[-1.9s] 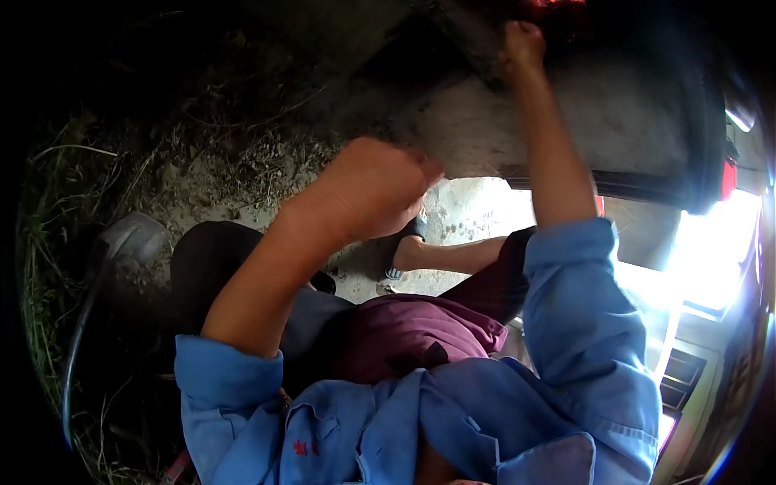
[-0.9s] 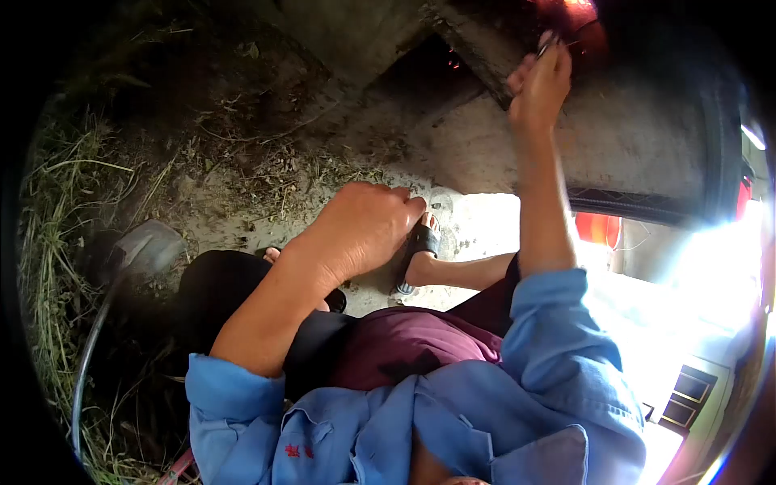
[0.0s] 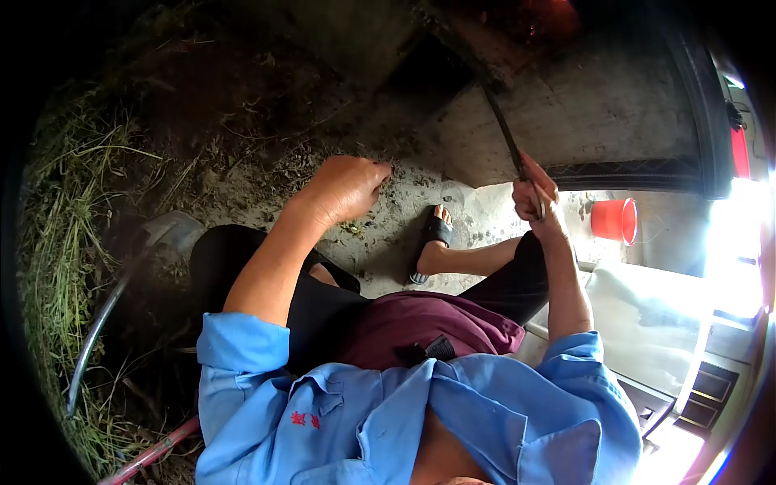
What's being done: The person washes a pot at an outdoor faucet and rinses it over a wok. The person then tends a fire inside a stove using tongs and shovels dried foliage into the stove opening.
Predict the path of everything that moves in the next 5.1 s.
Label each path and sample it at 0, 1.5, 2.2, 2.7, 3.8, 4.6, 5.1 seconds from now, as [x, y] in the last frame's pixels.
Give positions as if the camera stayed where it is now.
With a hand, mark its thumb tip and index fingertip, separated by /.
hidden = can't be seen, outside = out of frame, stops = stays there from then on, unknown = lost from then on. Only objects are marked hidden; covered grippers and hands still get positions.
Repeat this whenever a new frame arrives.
black metal fire tongs: [507, 136] [526, 20] [505, 125] [526, 127] [434, 187] [306, 109] [319, 117]
left hand: [372, 188]/[380, 179] [363, 186]/[367, 175] [365, 193]/[372, 180] [361, 193]/[365, 180] [366, 237]/[364, 237] [387, 269]/[379, 264] [388, 269]/[381, 259]
right hand: [528, 183]/[519, 154] [532, 5]/[514, 7] [519, 159]/[514, 140] [526, 174]/[533, 146] [508, 163]/[503, 157] [306, 121]/[299, 104] [370, 128]/[353, 121]

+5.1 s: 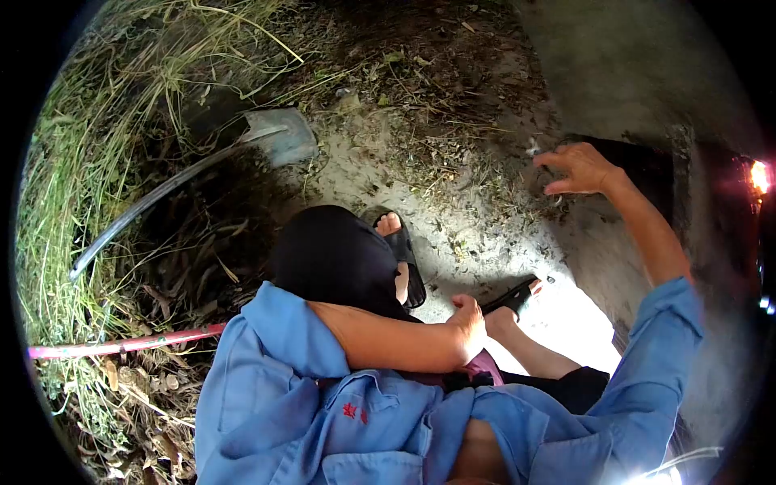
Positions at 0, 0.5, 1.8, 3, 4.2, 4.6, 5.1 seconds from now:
black metal fire tongs: [509, 137] [494, 128] [652, 347] [637, 359] [550, 328] [594, 371] [597, 394]
clump of dried leaves and twigs: [443, 107] [453, 94] [715, 339] hidden hidden hidden hidden
left hand: [462, 339]/[463, 321] [466, 331]/[464, 316] [470, 325]/[477, 316] [474, 320]/[477, 313] [458, 317]/[459, 312] [459, 308]/[462, 298] [462, 306]/[469, 294]
right hand: [550, 196]/[538, 169] [533, 173]/[521, 157] [603, 393]/[612, 382] [584, 410]/[598, 392] [567, 409]/[582, 379] [573, 437]/[590, 417] [599, 431]/[604, 419]

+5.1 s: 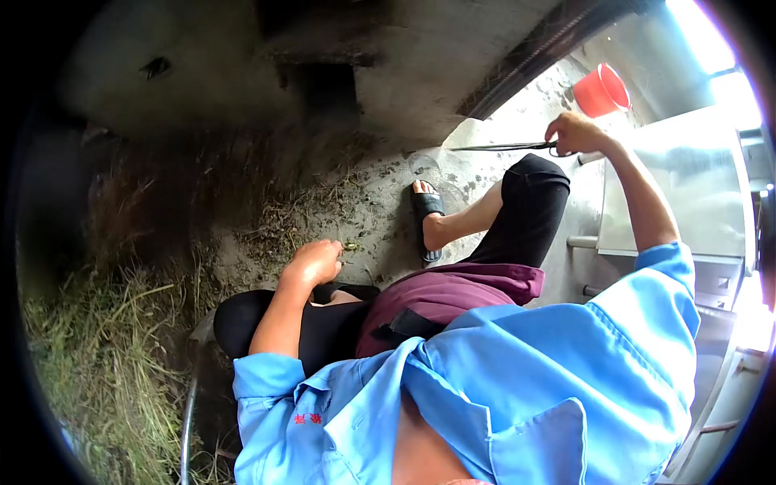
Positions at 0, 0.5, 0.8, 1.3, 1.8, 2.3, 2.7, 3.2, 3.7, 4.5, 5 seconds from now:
black metal fire tongs: [509, 147] [526, 115] [513, 97] hidden hidden hidden hidden hidden hidden hidden hidden
small metal shovel: [192, 394] [192, 394] [192, 394] [192, 394] [192, 394] [193, 403] [190, 398] [298, 226] [392, 239] [220, 221] [214, 227]
left hand: [336, 264]/[335, 254] [309, 278]/[308, 264] [285, 307]/[282, 294] [247, 335]/[240, 323] [222, 392]/[222, 404] [188, 384]/[198, 388] [176, 400]/[182, 397] [347, 214]/[336, 206] [448, 245]/[444, 231] [343, 265]/[341, 261] [333, 260]/[332, 254]
right hand: [560, 149]/[549, 141] [542, 103]/[533, 108] [517, 69]/[513, 68] [496, 59]/[490, 64] [554, 116]/[549, 116] [467, 159]/[461, 157] [411, 203]/[403, 201] [402, 195]/[382, 232] [514, 250]/[500, 245] [261, 214]/[268, 216] [265, 236]/[264, 232]

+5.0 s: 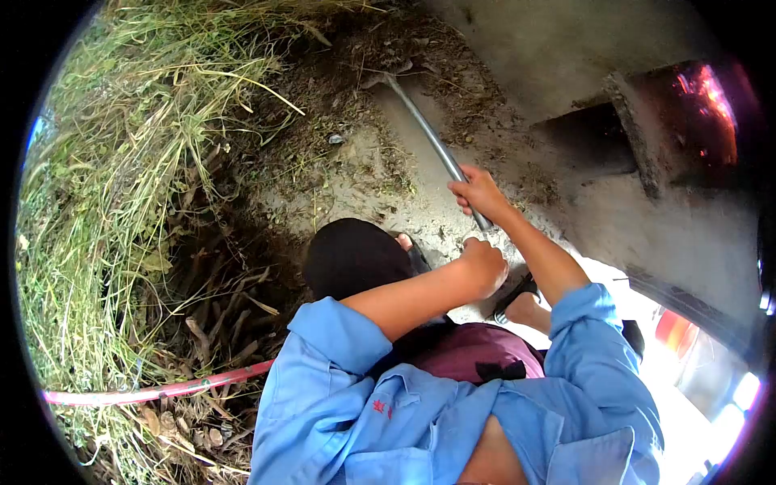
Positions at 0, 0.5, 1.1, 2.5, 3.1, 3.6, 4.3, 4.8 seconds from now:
small metal shovel: [422, 122] [504, 203] [601, 282] [708, 254] [491, 248] [404, 214] [310, 157] [428, 189]
scoop of dried foliage scraps: [386, 55] [466, 90] [688, 269] hidden hidden hidden hidden hidden
scoop of dried foliage scraps: hidden hidden hidden hidden [342, 162] [342, 162] [261, 119] [366, 113]
left hand: [489, 277]/[489, 270] [457, 274]/[456, 269] [458, 260]/[457, 254] [485, 271]/[484, 268] [454, 313]/[460, 304] [452, 319]/[458, 308] [476, 314]/[479, 302] [468, 306]/[470, 303]
right hand: [451, 186]/[448, 178] [525, 306]/[523, 288] [562, 457]/[577, 425] [697, 409]/[690, 379] [552, 396]/[553, 368] [494, 283]/[494, 285] [366, 196]/[364, 189] [486, 273]/[481, 249]

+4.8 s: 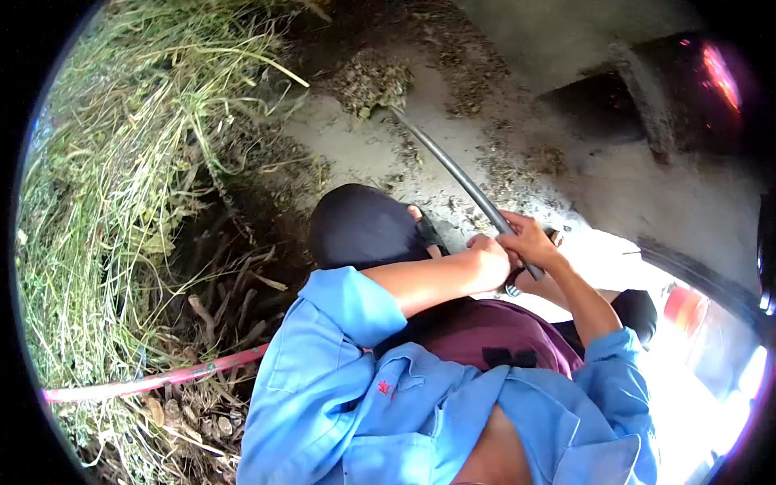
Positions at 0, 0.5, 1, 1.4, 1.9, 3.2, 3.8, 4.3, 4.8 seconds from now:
small metal shovel: [439, 153] [584, 214] [683, 274] [700, 299] [715, 251] [735, 234] [660, 262] [566, 303] [548, 166]
scoop of dried foliage scraps: [371, 82] [546, 88] [688, 156] [709, 174] hidden hidden hidden hidden hidden
right hand: [500, 238]/[494, 215] [596, 366]/[601, 331] [648, 430]/[655, 392] [680, 406]/[677, 373] [715, 309]/[705, 301] [735, 281]/[727, 260] [592, 433]/[602, 397] [595, 396]/[588, 386] [599, 230]/[598, 235]

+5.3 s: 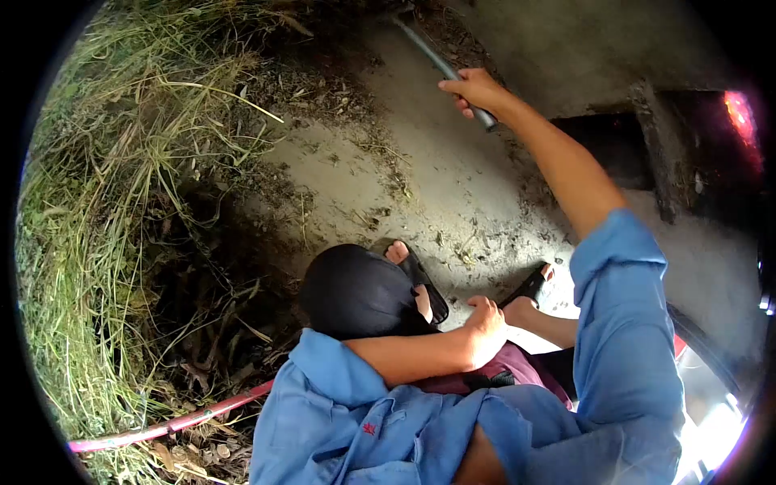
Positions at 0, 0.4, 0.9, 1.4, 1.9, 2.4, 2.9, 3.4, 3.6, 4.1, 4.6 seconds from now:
small metal shovel: [424, 48] [423, 52] [484, 146] [576, 284] [653, 364] [662, 412] [687, 393] [753, 265] [744, 320] [715, 364] [665, 390]
scoop of dried foliage scraps: [382, 10] [378, 3] [445, 48] [575, 152] [703, 244] [719, 285] [717, 256] hidden hidden hidden hidden
left hand: [491, 331]/[486, 320] [492, 333]/[490, 322] [490, 335]/[490, 328] [472, 326]/[473, 318] [467, 318]/[467, 312] [486, 340]/[488, 335] [496, 355]/[502, 348] [501, 360]/[502, 353] [495, 357]/[498, 348] [492, 348]/[497, 341] [488, 346]/[490, 339]
right hand: [445, 83]/[451, 89] [450, 116]/[452, 113] [505, 242]/[503, 222] [563, 404]/[568, 380] outside/[594, 462] outside/[610, 484] outside/[653, 462] unknown

